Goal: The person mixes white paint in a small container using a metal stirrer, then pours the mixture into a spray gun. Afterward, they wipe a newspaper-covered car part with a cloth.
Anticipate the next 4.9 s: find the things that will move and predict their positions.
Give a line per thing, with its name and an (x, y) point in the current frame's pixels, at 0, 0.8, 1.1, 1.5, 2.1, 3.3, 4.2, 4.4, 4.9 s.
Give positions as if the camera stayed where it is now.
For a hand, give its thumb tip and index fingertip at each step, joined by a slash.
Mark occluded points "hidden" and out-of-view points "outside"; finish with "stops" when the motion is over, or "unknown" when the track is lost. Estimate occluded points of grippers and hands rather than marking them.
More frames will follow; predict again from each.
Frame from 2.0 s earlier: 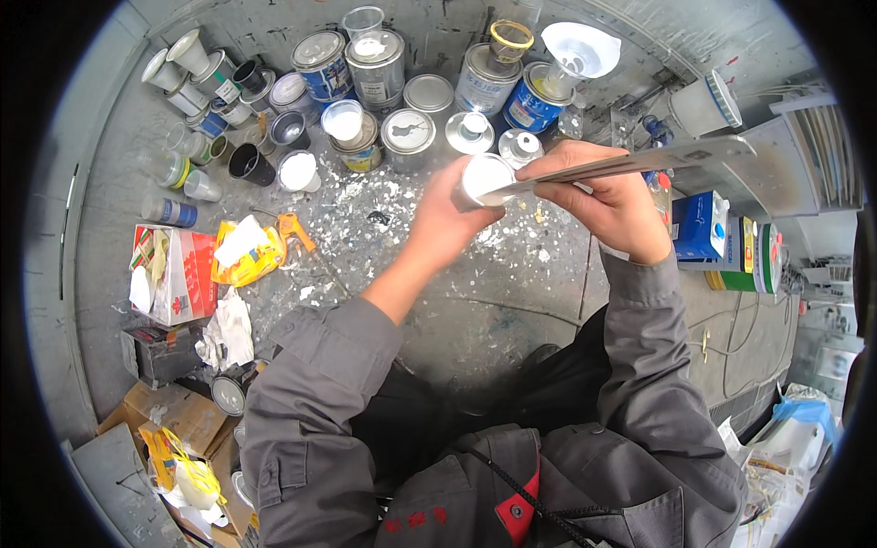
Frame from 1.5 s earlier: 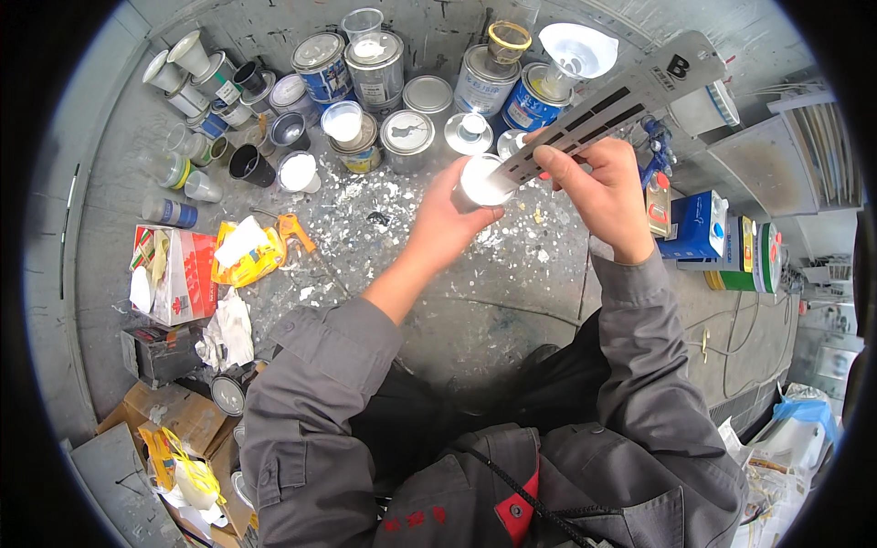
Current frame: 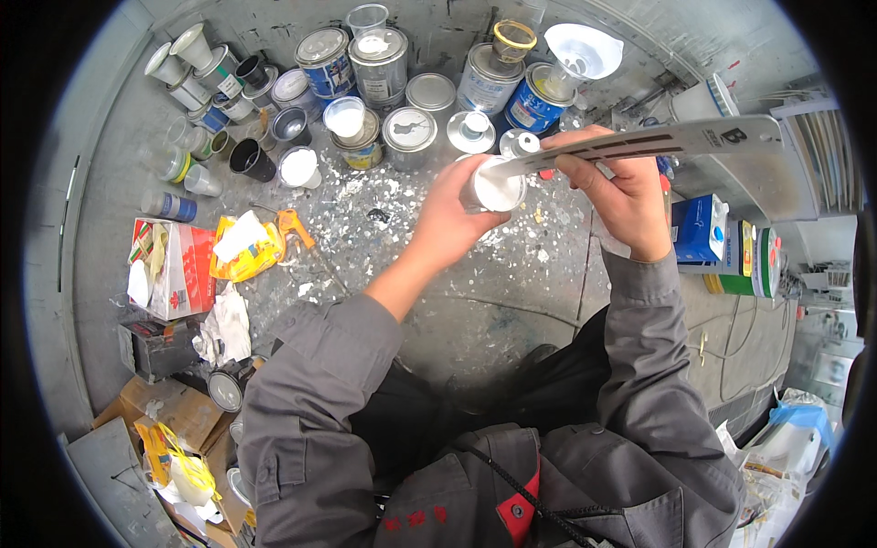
small cup of white paint: (496, 186) (496, 183) (486, 178) (492, 182) (493, 183) (466, 159) (474, 168) (475, 176) (498, 208)
slotted metal stirrer: (633, 144) (635, 149) (610, 121) (611, 116) (605, 123) (634, 122) (684, 140) (623, 95) (552, 103)
blue rectangular metal can: (699, 230) (699, 230) (699, 230) (699, 230) (699, 230) (699, 230) (699, 230) (699, 230) (716, 237)
left hand: (500, 216)/(483, 155) (503, 211)/(484, 155) (503, 209)/(479, 157) (505, 214)/(486, 161) (506, 214)/(484, 160) (484, 185)/(455, 141) (489, 195)/(461, 146) (493, 206)/(472, 147) (507, 243)/(502, 184)
right hand: (561, 164)/(548, 147) (558, 163)/(546, 144) (547, 154)/(534, 139) (545, 153)/(533, 140) (532, 159)/(522, 141) (624, 119)/(604, 103) (666, 139)/(648, 114) (582, 136)/(586, 156) (721, 213)/(735, 221)

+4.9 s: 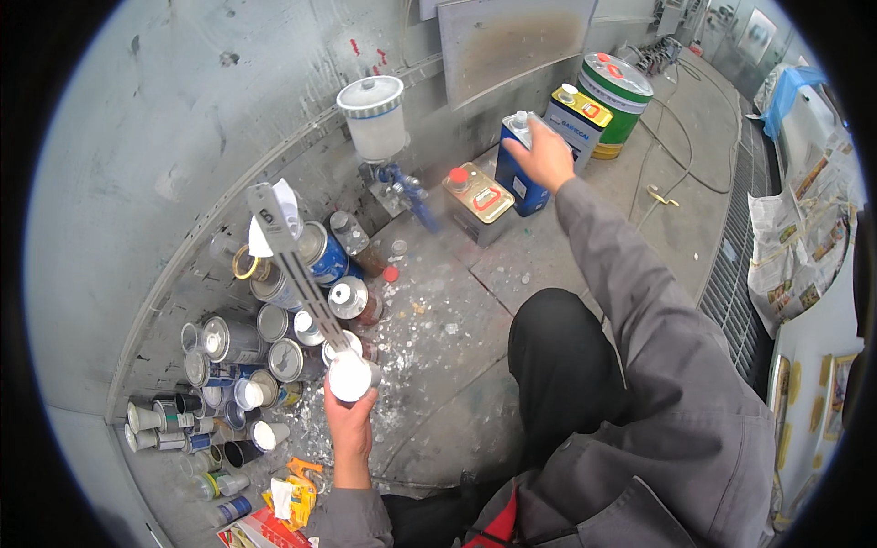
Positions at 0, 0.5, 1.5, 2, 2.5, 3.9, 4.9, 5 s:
small cup of white paint: (349, 378) (384, 368) (422, 349) (428, 344) (427, 343) (428, 341) (400, 352) (396, 356)
slotted metal stirrer: (302, 281) (345, 262) (425, 223) (424, 221) (421, 219) (422, 215) (370, 232) (358, 240)
blue rectangular metal can: (522, 167) (539, 173) (530, 326) (534, 323) (534, 321) (535, 317) (582, 202) (561, 185)
left hand: (375, 393)/(340, 358) (410, 383)/(374, 353) (442, 364)/(405, 332) (448, 356)/(409, 327) (449, 354)/(409, 326) (450, 353)/(410, 325) (425, 365)/(384, 338) (420, 367)/(379, 341)
right hand: (504, 144)/(529, 125) (537, 164)/(543, 133) (496, 339)/(476, 312) (486, 339)/(475, 308) (484, 337)/(479, 308) (479, 336)/(472, 299) (576, 167)/(576, 145) (559, 162)/(568, 133)

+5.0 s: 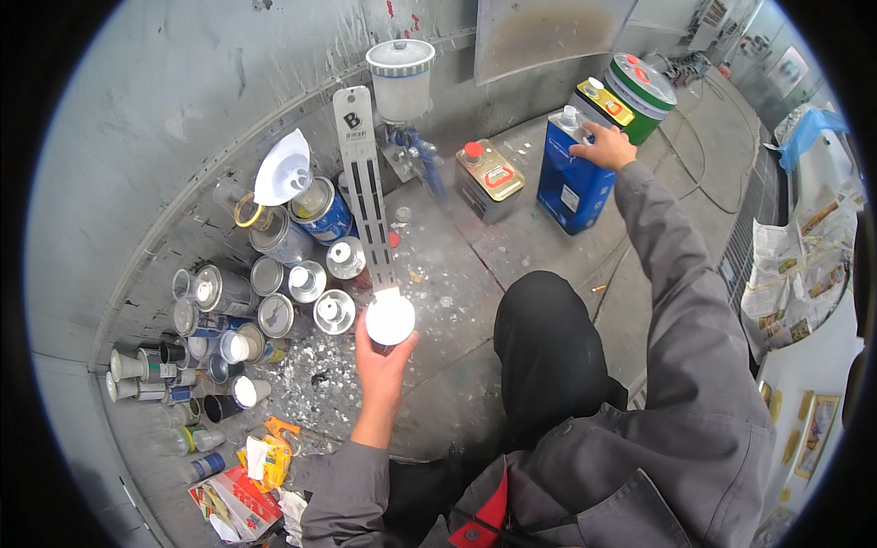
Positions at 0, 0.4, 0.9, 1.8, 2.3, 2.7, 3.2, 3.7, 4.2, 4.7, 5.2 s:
small cup of white paint: (391, 321) (389, 332) (375, 324) (331, 332) (330, 329) (322, 328) (325, 326) (330, 326) (329, 327) (323, 326) (317, 327)
slotted metal stirrer: (367, 199) (364, 200) (336, 212) (263, 255) (268, 254) (270, 253) (272, 242) (265, 248) (263, 253) (261, 271) (265, 256)
blue rectangular metal can: (574, 175) (531, 142) stops
left hand: (414, 335)/(375, 304) (416, 346)/(374, 317) (398, 339)/(360, 306) (354, 347)/(312, 315) (352, 342)/(318, 312) (346, 337)/(311, 311) (348, 339)/(312, 308) (352, 340)/(313, 309) (350, 340)/(315, 309) (347, 338)/(313, 309) (343, 337)/(306, 307)
right hand: (575, 152)/(588, 126) (535, 141)/(555, 107) (351, 247)/(328, 229) (282, 320)/(276, 312) (282, 318)/(281, 309) (286, 313)/(289, 303) (285, 303)/(288, 294) (279, 307)/(278, 298) (280, 316)/(278, 307) (281, 330)/(277, 320) (278, 318)/(281, 309)

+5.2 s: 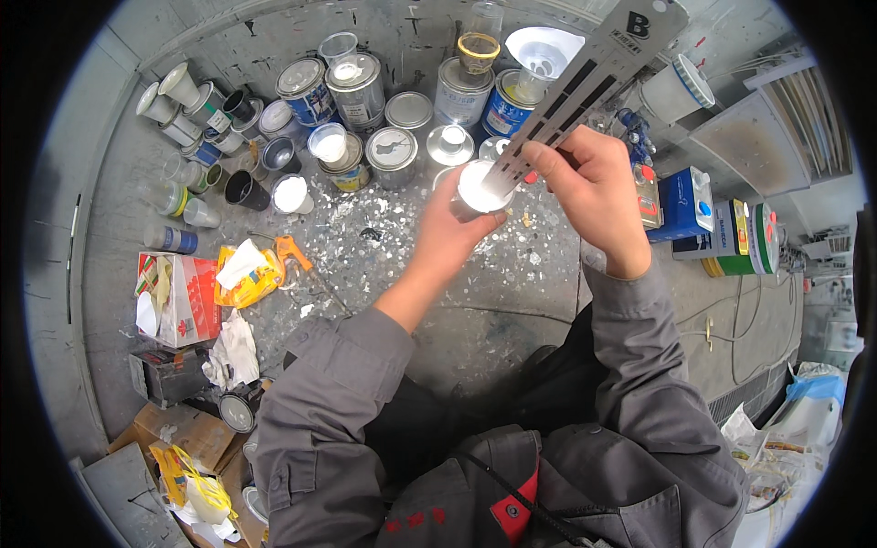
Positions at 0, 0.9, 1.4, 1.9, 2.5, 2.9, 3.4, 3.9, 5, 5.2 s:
slotted metal stirrer: (578, 99) (592, 88) (580, 91) (565, 94) (571, 96) (585, 90) (594, 84) (595, 85) (562, 93) (573, 101)
right hand: (527, 151)/(524, 146) (542, 141)/(537, 134) (531, 151)/(527, 143) (523, 156)/(518, 146) (528, 151)/(527, 147) (533, 137)/(532, 135) (546, 135)/(540, 130) (540, 136)/(536, 133) (520, 156)/(514, 146) (526, 166)/(519, 156)

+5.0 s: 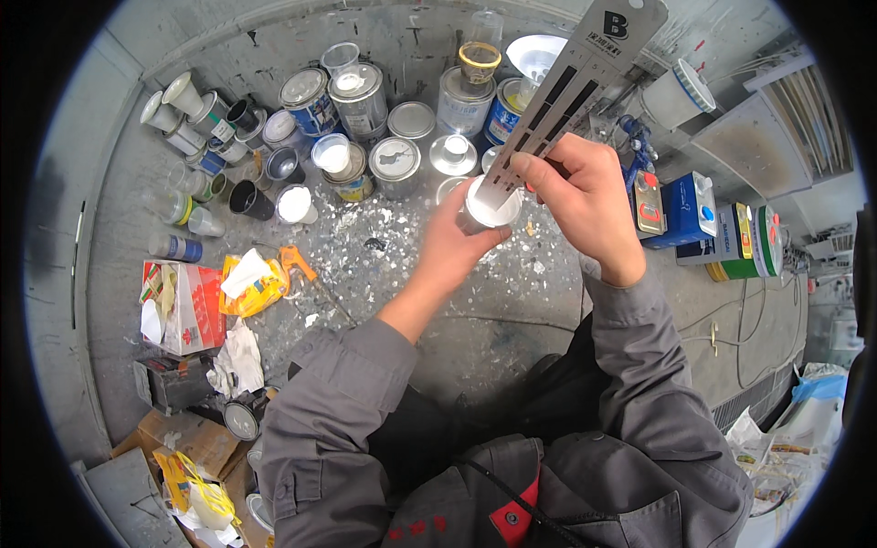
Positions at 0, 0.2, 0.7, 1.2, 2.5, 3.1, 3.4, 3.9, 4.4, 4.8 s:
slotted metal stirrer: (562, 103) (573, 110) (594, 100) (582, 110) (586, 97) (584, 93) (572, 101) (566, 101) (573, 95) (581, 97)
right hand: (521, 167)/(516, 157) (527, 177)/(520, 167) (549, 147)/(546, 147) (528, 174)/(522, 165) (546, 151)/(537, 141) (545, 149)/(543, 147) (525, 158)/(526, 158) (528, 156)/(525, 151) (533, 144)/(529, 140) (538, 142)/(531, 134)

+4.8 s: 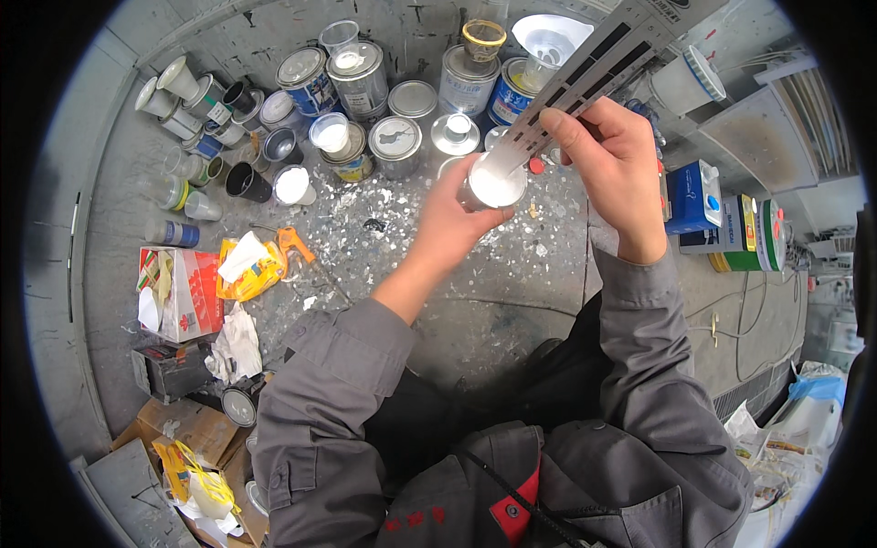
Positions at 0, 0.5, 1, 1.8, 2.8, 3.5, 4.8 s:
small cup of white paint: (495, 184) (494, 181) (489, 177) (493, 182) (486, 174) (488, 175) (465, 160)
slotted metal stirrer: (592, 75) (582, 76) (570, 83) (595, 70) (578, 77) (592, 70) (619, 85)
left hand: (511, 210)/(490, 159) (512, 210)/(491, 159) (510, 205)/(488, 156) (510, 209)/(486, 157) (505, 204)/(480, 151) (506, 204)/(480, 155) (487, 185)/(456, 140)
right hand: (546, 120)/(539, 112) (534, 131)/(529, 123) (529, 137)/(526, 132) (545, 115)/(543, 112) (534, 126)/(527, 123) (540, 117)/(534, 110) (598, 90)/(596, 107)

